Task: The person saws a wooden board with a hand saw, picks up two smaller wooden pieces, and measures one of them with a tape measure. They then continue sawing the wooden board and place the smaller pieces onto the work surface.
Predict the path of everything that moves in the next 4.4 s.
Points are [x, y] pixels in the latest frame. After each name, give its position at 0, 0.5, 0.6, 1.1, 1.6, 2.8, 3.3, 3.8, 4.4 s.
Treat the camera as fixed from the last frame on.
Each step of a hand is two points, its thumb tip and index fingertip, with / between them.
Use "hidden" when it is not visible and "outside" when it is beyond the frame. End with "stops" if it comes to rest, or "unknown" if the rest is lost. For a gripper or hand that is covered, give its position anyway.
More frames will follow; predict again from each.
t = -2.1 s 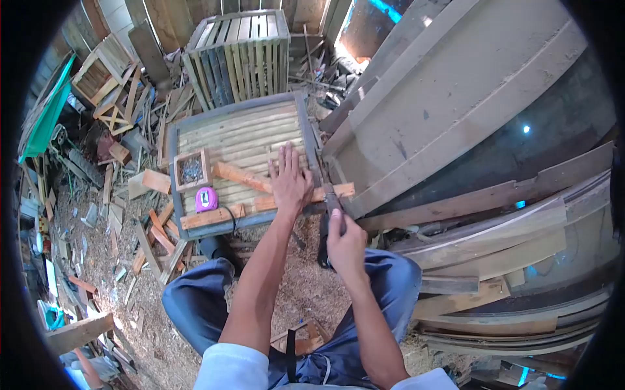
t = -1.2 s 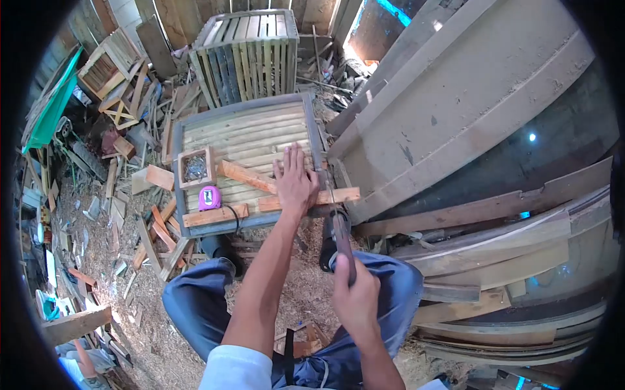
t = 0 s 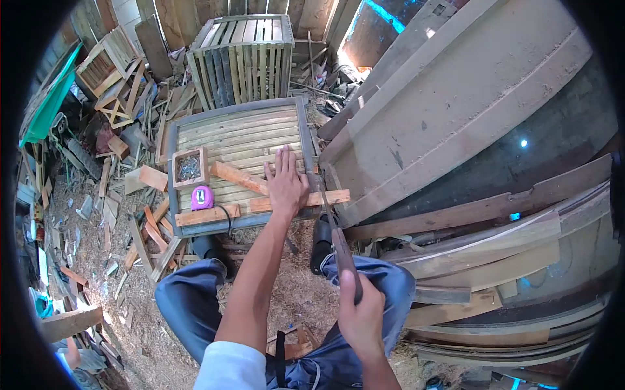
hand saw with dark handle: [339, 240] [327, 220] [333, 234] [331, 235] [328, 217] [333, 241] [330, 232] [328, 213] [329, 211]
right hand: [345, 273]/[341, 281] [328, 243]/[325, 254] [338, 258]/[334, 270] [334, 267]/[331, 273] [327, 237]/[327, 243] [334, 273]/[332, 279] [330, 258]/[327, 268] [329, 234]/[327, 245] [330, 225]/[328, 238]

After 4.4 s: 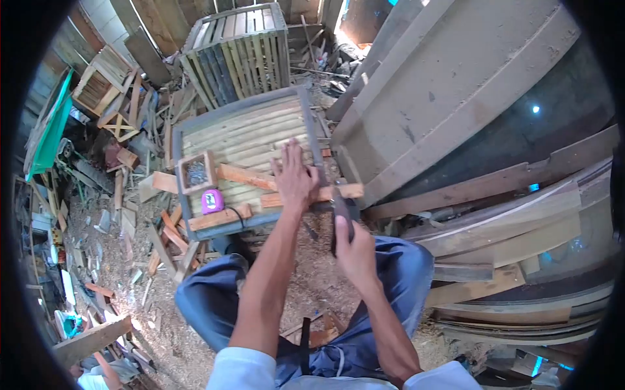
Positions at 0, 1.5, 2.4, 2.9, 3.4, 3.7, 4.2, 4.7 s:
hand saw with dark handle: [339, 202] [342, 201] [341, 209] [334, 201] [332, 180] [338, 192] [347, 215] [342, 215]
right hand: [340, 217]/[341, 229] [348, 213]/[347, 228] [343, 245]/[352, 246] [347, 236]/[359, 213] [337, 208]/[350, 194] [325, 233]/[334, 227] [344, 257]/[349, 261] [341, 256]/[350, 260]

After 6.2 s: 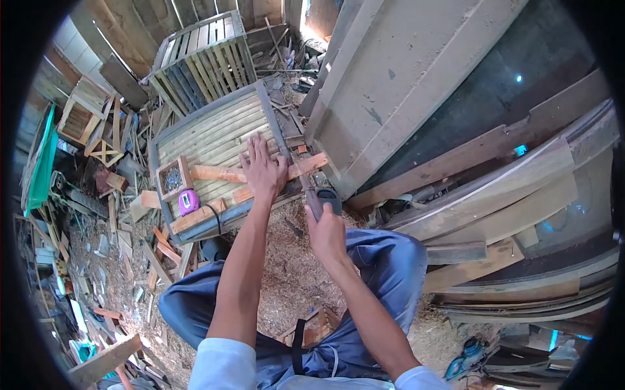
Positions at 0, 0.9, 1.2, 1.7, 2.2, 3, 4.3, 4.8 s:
hand saw with dark handle: [307, 185] [299, 191] [310, 189] [324, 193] [313, 169] [305, 175] [311, 182] [308, 188]
left hand: [279, 157]/[262, 137] [279, 187]/[278, 170] [281, 195]/[280, 172] [285, 199]/[282, 179] [288, 182]/[287, 165] [286, 185]/[280, 167] [296, 181]/[286, 161] [295, 173]/[277, 149]
right hand: [308, 207]/[322, 212] [301, 225]/[312, 223] [312, 215]/[319, 211] [323, 214]/[322, 219] [328, 202]/[329, 216] [333, 198]/[330, 220] [335, 213]/[328, 236] [327, 224]/[323, 242]

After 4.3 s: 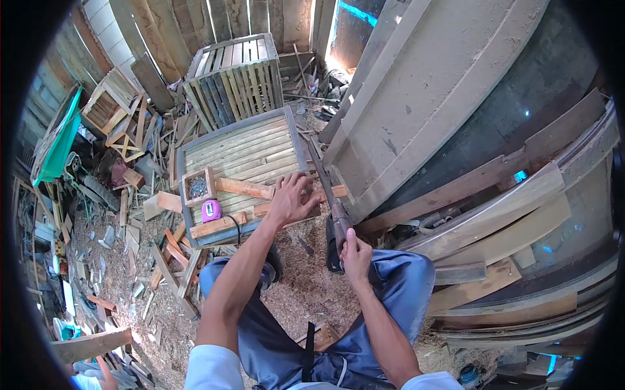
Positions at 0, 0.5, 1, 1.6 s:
hand saw with dark handle: [332, 201] [328, 207] [323, 218] [324, 222]
left hand: [318, 199]/[310, 180] [318, 192]/[303, 169] stops
right hand: [351, 230]/[342, 251] [343, 240]/[337, 257] [332, 253]/[332, 262] [329, 249]/[329, 260]

